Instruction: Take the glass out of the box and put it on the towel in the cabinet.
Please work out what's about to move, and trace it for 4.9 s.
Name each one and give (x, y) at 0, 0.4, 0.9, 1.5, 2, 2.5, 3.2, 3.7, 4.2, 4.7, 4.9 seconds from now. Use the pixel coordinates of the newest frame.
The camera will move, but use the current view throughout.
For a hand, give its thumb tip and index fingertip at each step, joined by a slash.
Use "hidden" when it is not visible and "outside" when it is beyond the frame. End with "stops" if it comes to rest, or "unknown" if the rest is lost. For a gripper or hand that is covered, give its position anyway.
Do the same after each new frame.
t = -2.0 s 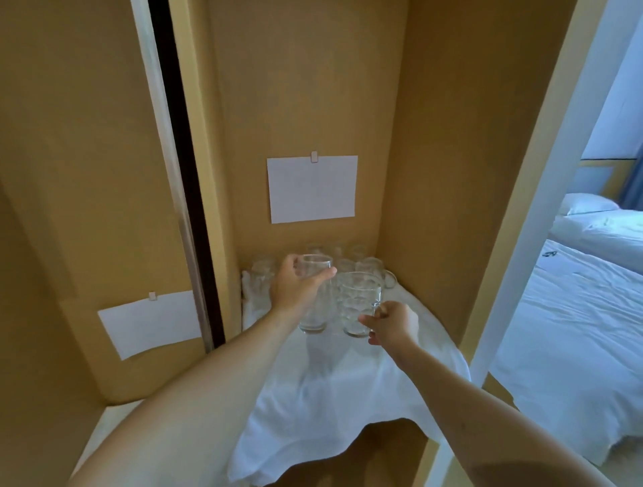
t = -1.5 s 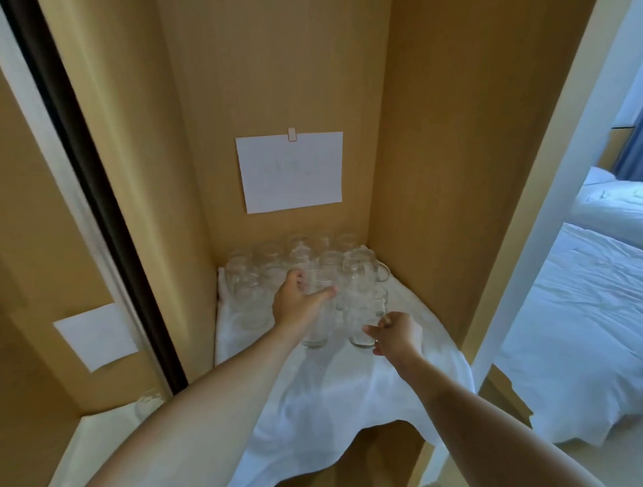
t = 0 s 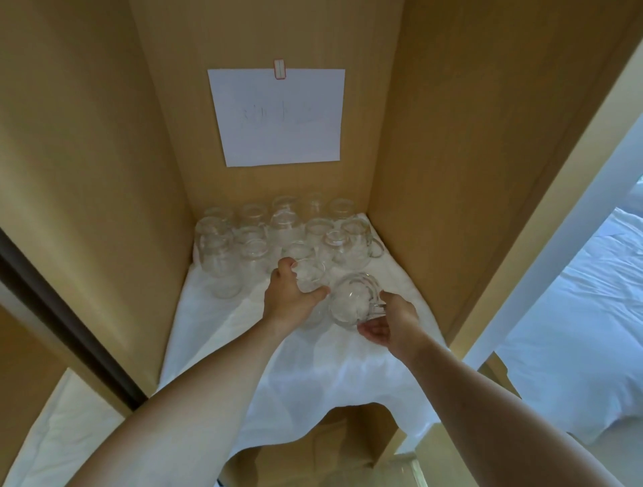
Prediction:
tall clear glass: (311, 294) (313, 292) (314, 291) (324, 283) (324, 280) (323, 282) (282, 295) (259, 298) (230, 289) (215, 296) (212, 297)
dimpled glass mug: (355, 300) (364, 291) (362, 291) (373, 273) (366, 267) stops
left hand: (329, 287)/(294, 260) (333, 286)/(299, 259) (334, 283)/(304, 258) (344, 277)/(316, 253) (343, 276)/(316, 252) (343, 276)/(314, 252) (265, 264)/(256, 273) (227, 325)/(214, 311) (226, 364)/(213, 344) stops
right hand: (380, 296)/(372, 308) (387, 285)/(375, 311) (347, 295)/(378, 260) (355, 274)/(379, 250) (349, 268)/(378, 240) (371, 265)/(381, 255) (283, 295)/(295, 282) (265, 317)/(270, 272) (233, 313)/(221, 264) (207, 307)/(196, 260) (202, 305)/(192, 259)

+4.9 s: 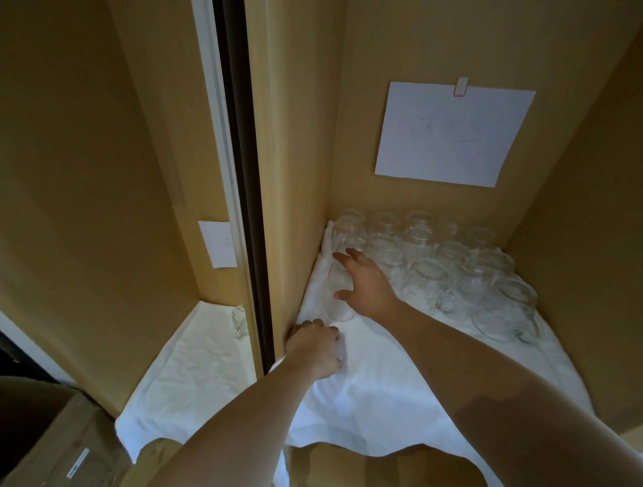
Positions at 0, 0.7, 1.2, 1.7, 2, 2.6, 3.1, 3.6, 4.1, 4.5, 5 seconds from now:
left hand: (339, 356)/(332, 333) (340, 357)/(329, 338) (340, 360)/(332, 344) (363, 406)/(348, 364) (351, 452)/(334, 399) (230, 479)/(227, 426) (129, 417)/(136, 376) (110, 384)/(119, 353) (154, 335)/(156, 316) (198, 322)/(198, 310) (219, 324)/(214, 319)
right hand: (335, 295)/(336, 251) (346, 312)/(361, 263) (368, 358)/(388, 315) (387, 421)/(409, 368) (383, 469)/(406, 405) (265, 486)/(294, 419) (153, 434)/(192, 384) (133, 405)/(170, 370) (171, 346)/(198, 330) (206, 334)/(227, 328) (231, 332)/(248, 332)

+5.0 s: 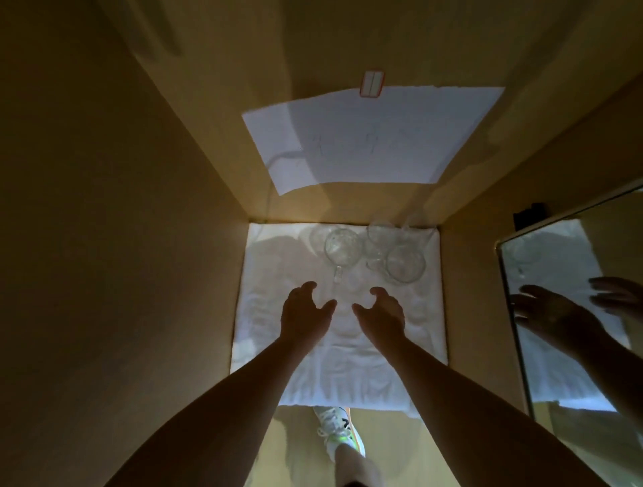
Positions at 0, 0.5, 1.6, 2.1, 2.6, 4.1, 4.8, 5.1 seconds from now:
dimpled glass mug: (344, 249) (344, 249) (343, 253) (356, 270) (352, 290) hidden hidden hidden
glass mug with red label: (404, 262) (404, 262) (408, 277) (407, 297) (412, 313) hidden hidden hidden
left hand: (334, 298)/(312, 280) (340, 283)/(320, 273) (348, 273)/(343, 281) (350, 281)/(353, 302) (348, 303)/(352, 333) unknown
right hand: (353, 302)/(371, 288) (355, 272)/(368, 271) (385, 284)/(382, 296) (392, 299)/(393, 313) (408, 315)/(398, 336) unknown

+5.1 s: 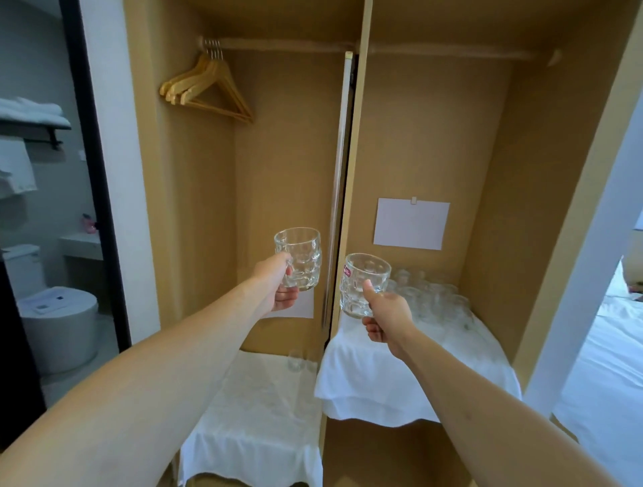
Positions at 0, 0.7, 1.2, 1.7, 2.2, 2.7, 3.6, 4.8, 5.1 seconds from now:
dimpled glass mug: (298, 258) (370, 267) (385, 281) (394, 305) (400, 314) (400, 314) (398, 310) (391, 318) (391, 317)
glass mug with red label: (364, 285) (413, 297) (422, 302) (427, 320) (430, 321) (427, 320) (431, 316) (422, 328) (421, 330)
left hand: (289, 261)/(291, 274) (360, 267)/(358, 279) (377, 279)/(374, 290) (387, 306)/(386, 314) (396, 320)/(400, 327) (396, 317)/(393, 331) (401, 327)/(388, 309) (392, 324)/(396, 305) (397, 321)/(397, 306)
right hand: (364, 279)/(363, 302) (413, 289)/(412, 310) (427, 302)/(425, 315) (430, 324)/(433, 334) (433, 330)/(434, 339) (445, 327)/(443, 335) (430, 333)/(433, 319) (424, 330)/(410, 311) (419, 334)/(405, 308)

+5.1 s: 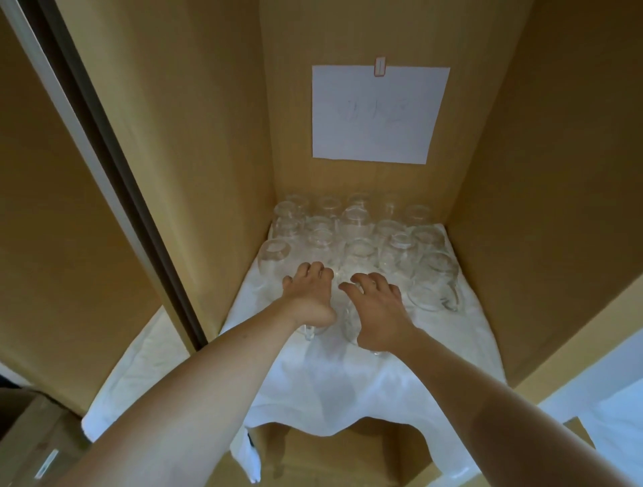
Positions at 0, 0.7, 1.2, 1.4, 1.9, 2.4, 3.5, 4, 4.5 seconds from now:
dimpled glass mug: (311, 306) (311, 300) (314, 294) stops
glass mug with red label: (366, 321) (362, 301) (360, 298) stops
left hand: (321, 313)/(330, 280) (306, 295)/(315, 268) (312, 290)/(315, 260) (311, 288)/(314, 262) (312, 291)/(314, 264) (319, 296)/(309, 262) (236, 365)/(221, 330) (108, 428)/(112, 387) (23, 450)/(31, 408)
right hand: (359, 333)/(342, 284) (343, 311)/(378, 271) (341, 308)/(371, 271) (339, 307)/(366, 272) (340, 309)/(367, 266) (350, 309)/(371, 259) (267, 356)/(280, 309) (191, 412)/(218, 361) (95, 470)/(135, 410)

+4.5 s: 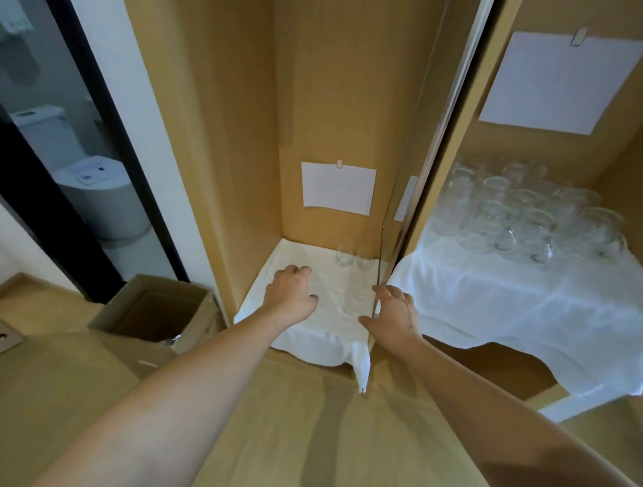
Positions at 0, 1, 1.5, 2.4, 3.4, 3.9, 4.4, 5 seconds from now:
clear glass tumbler: (345, 253) (345, 253) (345, 253) (345, 253) (346, 251) (335, 239) (324, 200) (310, 132)
clear glass tumbler: (365, 257) (365, 257) (365, 257) (365, 257) (366, 256) (357, 248) (351, 211) (348, 146)
left hand: (316, 293)/(307, 270) (315, 236)/(310, 221) (319, 235)/(315, 223) (334, 237)/(329, 227) (347, 250)/(344, 240) (339, 238)/(331, 230) (330, 198)/(319, 190) (321, 116)/(302, 104)
right hand: (360, 315)/(375, 285) (332, 261)/(347, 247) (331, 251)/(347, 244) (345, 248)/(360, 249) (356, 251)/(370, 248) (344, 242)/(359, 241) (337, 206)/(355, 203) (334, 132)/(352, 131)

